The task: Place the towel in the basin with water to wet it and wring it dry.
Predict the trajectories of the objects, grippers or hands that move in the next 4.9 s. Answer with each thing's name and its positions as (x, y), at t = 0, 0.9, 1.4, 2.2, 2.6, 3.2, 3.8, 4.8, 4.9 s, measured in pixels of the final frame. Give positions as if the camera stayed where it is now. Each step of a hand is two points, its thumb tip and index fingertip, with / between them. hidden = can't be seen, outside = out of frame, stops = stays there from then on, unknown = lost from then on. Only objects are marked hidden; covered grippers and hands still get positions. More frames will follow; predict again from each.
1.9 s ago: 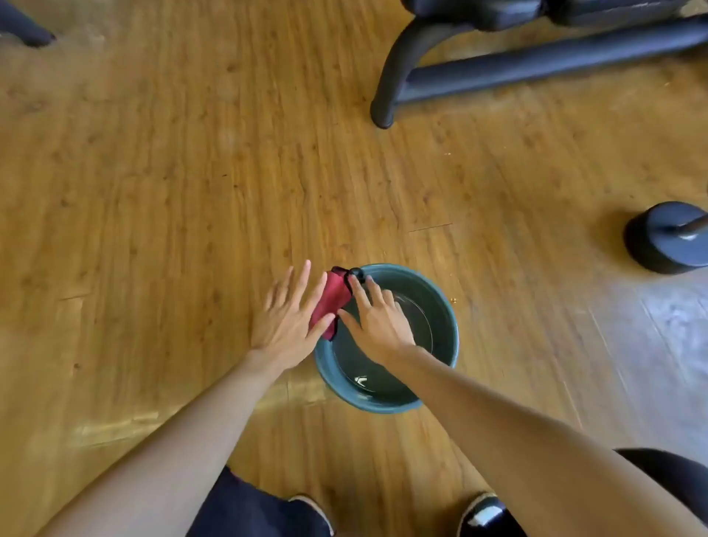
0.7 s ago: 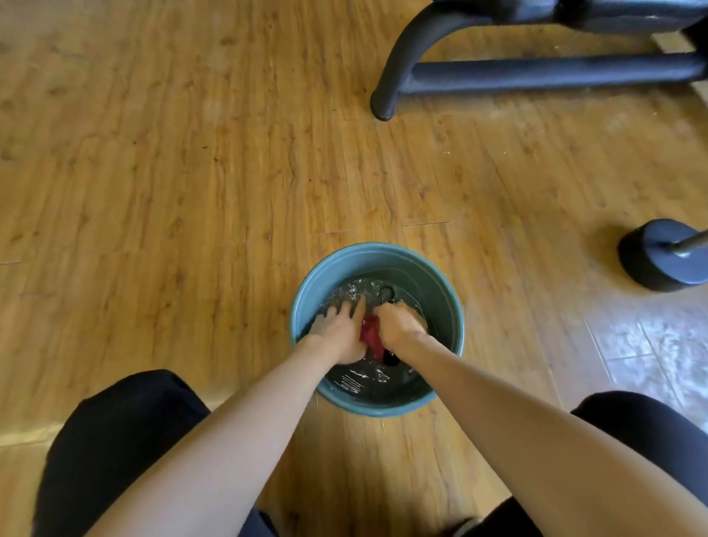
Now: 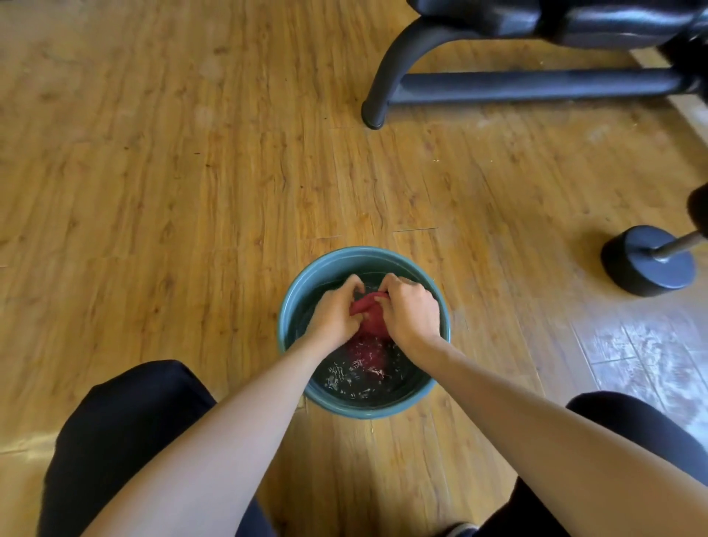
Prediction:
pink and gray towel: (371, 321) (377, 304) (354, 335) (363, 343) (355, 335) (360, 341) (352, 340) (359, 335) (364, 346)
left hand: (363, 315)/(362, 301) (376, 328)/(383, 292) (346, 318)/(352, 322) (354, 304)/(374, 312) (319, 321)/(334, 321) (349, 319)/(364, 322) (337, 322)/(351, 322) (346, 307)/(371, 312) (348, 309)/(368, 315)
right hand: (383, 293)/(387, 296) (369, 276)/(360, 289) (381, 319)/(379, 323) (353, 299)/(361, 325) (367, 300)/(369, 318) (357, 292)/(358, 322) (331, 308)/(329, 321) (343, 295)/(343, 320) (352, 294)/(357, 325)

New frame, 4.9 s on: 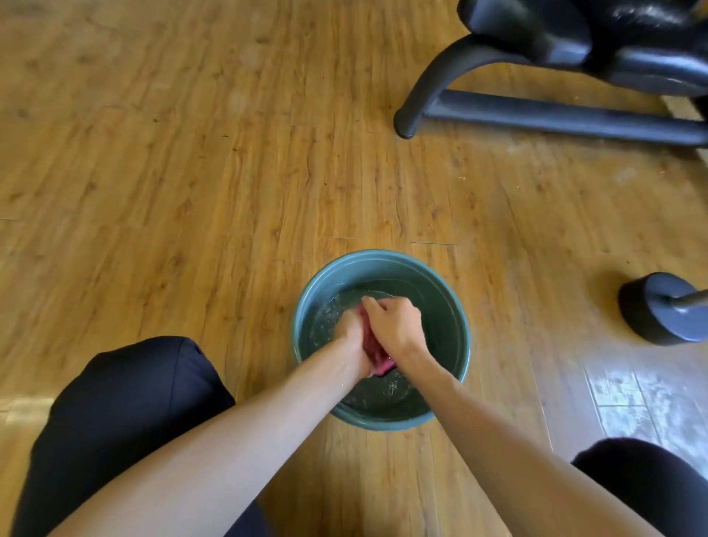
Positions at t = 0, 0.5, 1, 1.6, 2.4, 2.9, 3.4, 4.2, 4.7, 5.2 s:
pink and gray towel: (378, 353) (367, 355) (380, 318) (387, 329) (383, 333) (382, 318) (392, 331) hidden hidden hidden
left hand: (365, 313)/(386, 322) (353, 339)/(366, 340) (383, 337)/(396, 314) (378, 352)/(384, 323) (374, 344)/(371, 354) (387, 338)/(409, 312) (410, 365)/(417, 333) (395, 356)/(407, 314) (380, 370)/(389, 346) (391, 356)/(407, 315)
right hand: (371, 298)/(373, 331) (367, 323)/(353, 330) (421, 340)/(415, 290) (391, 333)/(395, 336) (401, 351)/(399, 333) (391, 317)/(396, 312) (420, 353)/(404, 286) (393, 374)/(393, 366) (394, 354)/(397, 337) (389, 380)/(396, 366)

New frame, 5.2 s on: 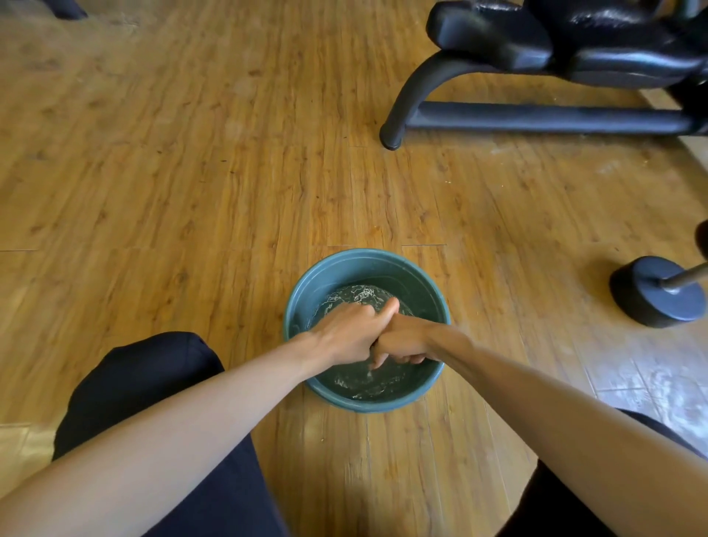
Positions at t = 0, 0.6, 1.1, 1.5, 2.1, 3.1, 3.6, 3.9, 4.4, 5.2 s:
pink and gray towel: hidden (379, 289) (397, 288) (376, 258) (397, 280) (397, 225) (365, 241) (372, 250) (391, 259) (422, 238)
left hand: (378, 345)/(390, 306) (378, 293)/(367, 283) (408, 264)/(391, 277) (375, 200)/(384, 216) (367, 286)/(372, 264) (336, 217)/(346, 181) (341, 196)/(349, 227) (395, 218)/(421, 204) (348, 207)/(360, 227) (402, 229)/(385, 136)
right hand: (377, 367)/(382, 354) (401, 278)/(399, 281) (417, 250)/(398, 242) (411, 236)/(401, 260) (447, 216)/(442, 239) (478, 248)/(487, 249) (467, 263)/(450, 259) (367, 279)/(365, 254) (425, 222)/(433, 261) (454, 233)/(446, 214)

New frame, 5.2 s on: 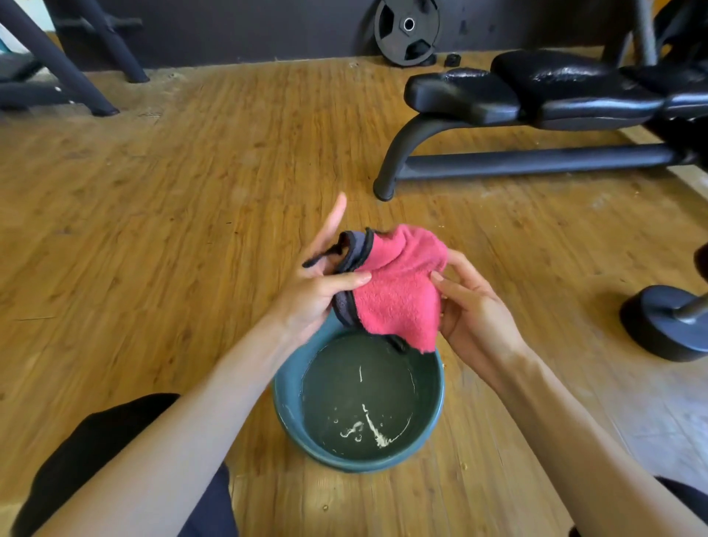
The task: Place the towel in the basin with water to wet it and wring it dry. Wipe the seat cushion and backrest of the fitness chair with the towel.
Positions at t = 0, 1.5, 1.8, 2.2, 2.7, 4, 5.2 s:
pink and gray towel: (395, 286) (381, 298) (395, 301) (459, 250) hidden outside outside
left hand: (374, 278)/(351, 196) (375, 291)/(397, 280) (374, 264)/(416, 294) (469, 178)/(425, 194) unknown
right hand: (427, 278)/(415, 261) (399, 274)/(402, 242) (394, 273)/(395, 242) (528, 171)/(482, 192) unknown

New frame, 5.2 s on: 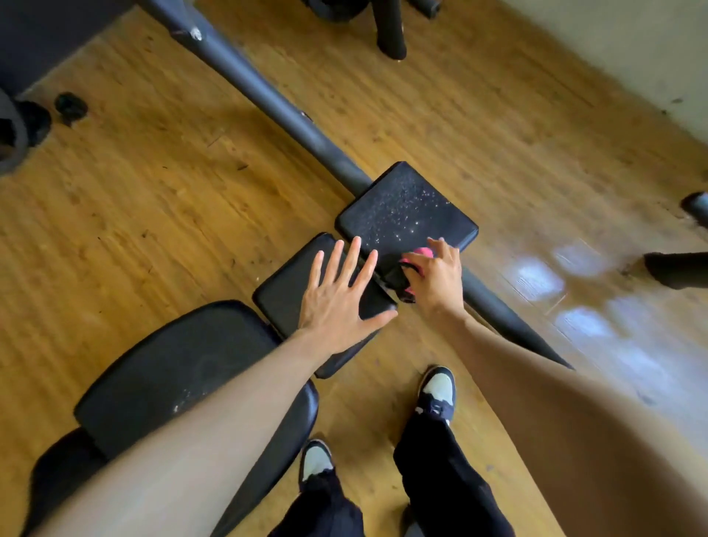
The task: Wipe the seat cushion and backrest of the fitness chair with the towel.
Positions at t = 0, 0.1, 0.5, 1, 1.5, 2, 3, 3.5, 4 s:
pink and gray towel: (412, 272) (399, 271) (404, 275) (412, 265) (407, 273) (413, 265) (420, 267) (431, 259) (455, 233)
left hand: (393, 306)/(370, 249) (388, 301)/(361, 250) (384, 312)/(357, 266) (395, 305)/(374, 256) stops
right hand: (409, 271)/(404, 258) (394, 263)/(395, 247) (385, 296)/(391, 266) (397, 275)/(406, 252) (390, 282)/(390, 257) (388, 277)/(393, 244) (403, 279)/(397, 258) (412, 269)/(408, 251) (439, 236)/(435, 219)

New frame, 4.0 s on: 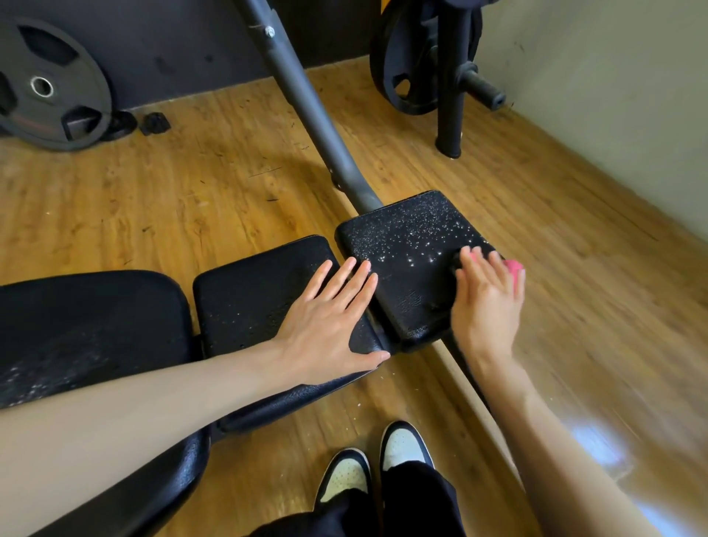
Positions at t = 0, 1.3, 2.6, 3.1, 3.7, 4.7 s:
pink and gray towel: (491, 273) (451, 298) (510, 280) (510, 286) (477, 301) (413, 307)
left hand: (385, 346)/(370, 272) (388, 347)/(372, 270) (392, 357)/(367, 269) (393, 351)/(370, 272) (393, 349)/(369, 270) (332, 320)/(301, 258)
right hand: (468, 272)/(466, 252) (439, 300)/(443, 277) (504, 295)/(514, 264) (496, 288)/(526, 279) (456, 306)/(494, 287) (372, 304)/(369, 267)

